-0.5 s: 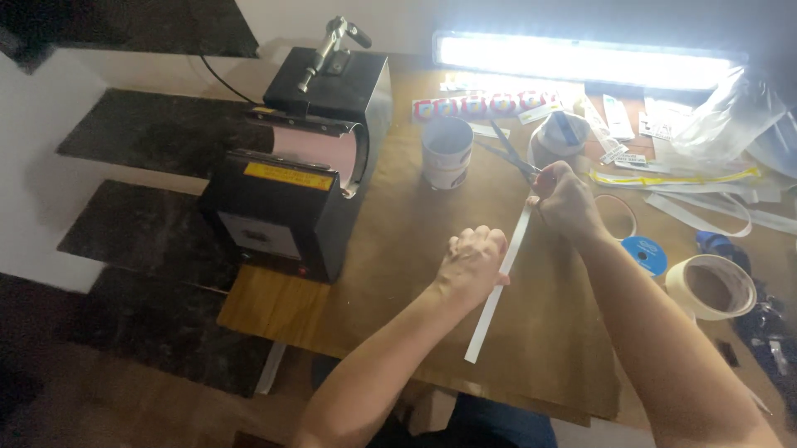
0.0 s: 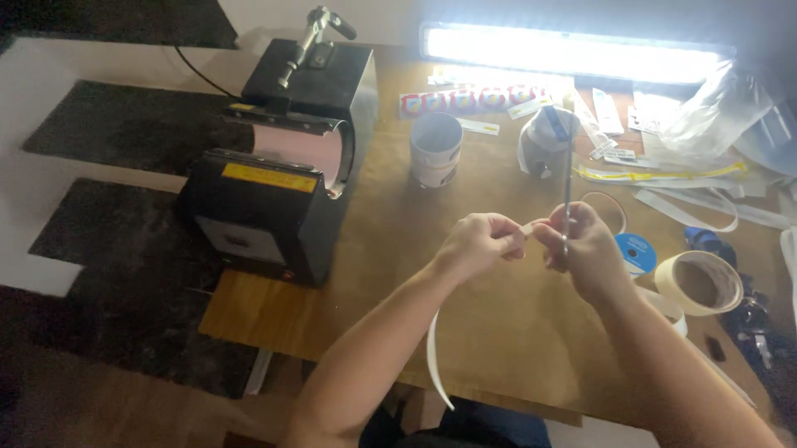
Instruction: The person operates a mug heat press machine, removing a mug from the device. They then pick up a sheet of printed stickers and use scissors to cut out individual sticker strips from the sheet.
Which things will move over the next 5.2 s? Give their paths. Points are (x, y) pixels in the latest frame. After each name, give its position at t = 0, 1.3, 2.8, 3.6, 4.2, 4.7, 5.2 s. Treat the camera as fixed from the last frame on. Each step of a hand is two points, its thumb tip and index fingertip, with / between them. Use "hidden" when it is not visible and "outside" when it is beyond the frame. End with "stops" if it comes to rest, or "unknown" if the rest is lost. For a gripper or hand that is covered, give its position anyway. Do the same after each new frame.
metal scissors: (567, 212) (584, 289) (519, 324) (563, 308) (564, 311) (652, 273) (479, 235)
white paper strip with printed names: (436, 321) (437, 285) (497, 323) (460, 315) (471, 312) (430, 325) (411, 304)
left hand: (520, 240)/(525, 236) (546, 238)/(545, 244) (520, 279)/(529, 261) (524, 270)/(529, 282) (531, 270)/(534, 284) (498, 269)/(496, 276) (453, 242)/(457, 243)
right hand: (534, 228)/(555, 221) (561, 307)/(586, 322) (528, 285)/(533, 293) (562, 360)/(584, 358) (556, 357)/(587, 359) (593, 308)/(598, 297) (505, 262)/(495, 221)

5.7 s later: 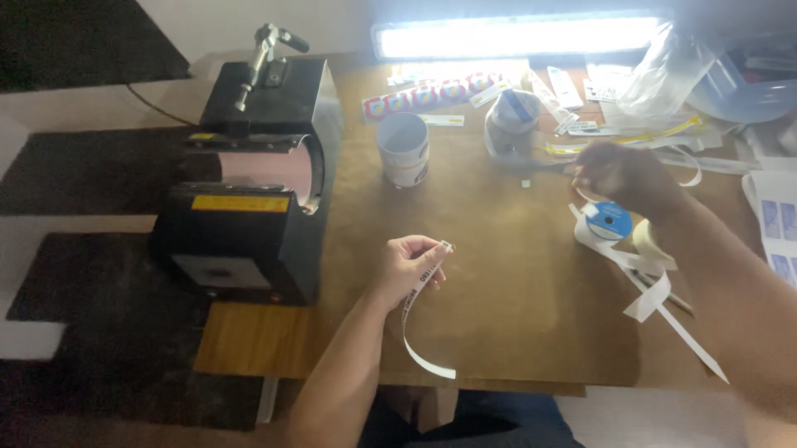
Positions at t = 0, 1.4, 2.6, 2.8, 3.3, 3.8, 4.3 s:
metal scissors: (558, 167) (711, 224) (609, 177) (591, 204) (620, 191) (565, 242) (531, 269)
white paper strip with printed names: (407, 309) (431, 264) stops
white ribbon spool with blue label: (606, 223) (606, 223) (616, 236) (590, 260) (610, 232) (590, 259) (580, 267)
left hand: (448, 247)/(449, 255) (487, 242)/(494, 233) (518, 280)/(521, 245) (550, 254)/(569, 209) (426, 277)/(431, 281) (376, 286)/(380, 279) (362, 292)/(359, 279)
right hand: (577, 183)/(578, 167) (668, 250)/(701, 230) (622, 238)/(635, 202) (609, 261)/(614, 205) (621, 243)/(632, 189) (580, 272)/(593, 237) (561, 284)/(564, 257)

